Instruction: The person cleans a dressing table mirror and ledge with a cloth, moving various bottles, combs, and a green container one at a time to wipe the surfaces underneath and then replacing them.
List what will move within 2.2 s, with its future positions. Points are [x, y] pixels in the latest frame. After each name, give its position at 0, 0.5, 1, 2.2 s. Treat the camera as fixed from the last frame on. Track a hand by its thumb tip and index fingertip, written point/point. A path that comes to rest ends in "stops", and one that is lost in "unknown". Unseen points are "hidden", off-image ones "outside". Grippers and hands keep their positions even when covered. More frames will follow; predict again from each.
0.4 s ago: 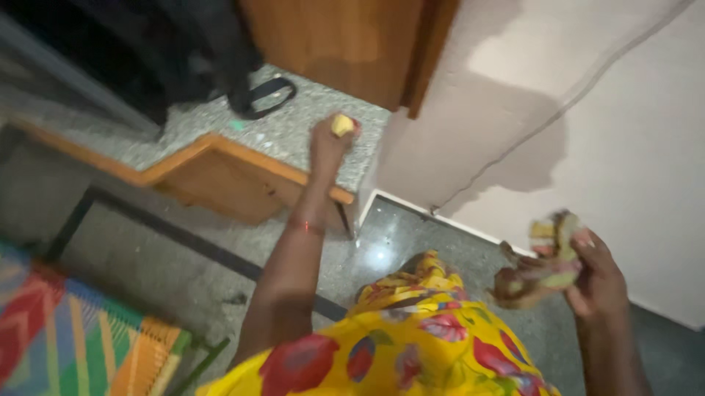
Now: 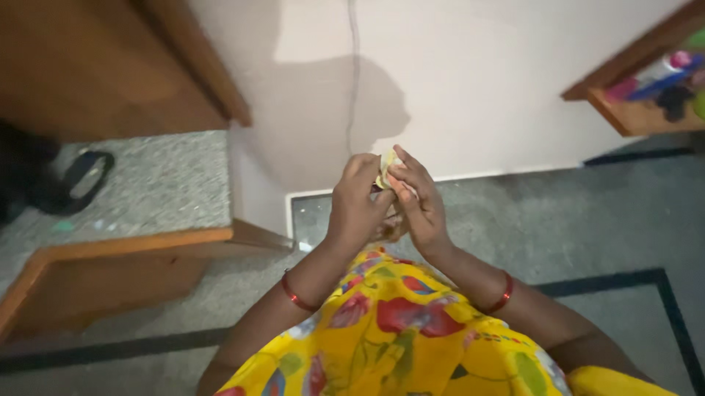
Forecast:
small yellow-capped bottle: [298, 160] [465, 188] [493, 185] [539, 193]
patterned cleaning cloth: [390, 198] [477, 216] [501, 218] [534, 242]
left hand: [387, 191]/[387, 161] [466, 206]/[462, 141] [489, 203]/[504, 149] [523, 197]/[522, 124]
right hand: [402, 192]/[393, 173] [498, 187]/[491, 172] [536, 184]/[528, 171] [526, 204]/[545, 173]

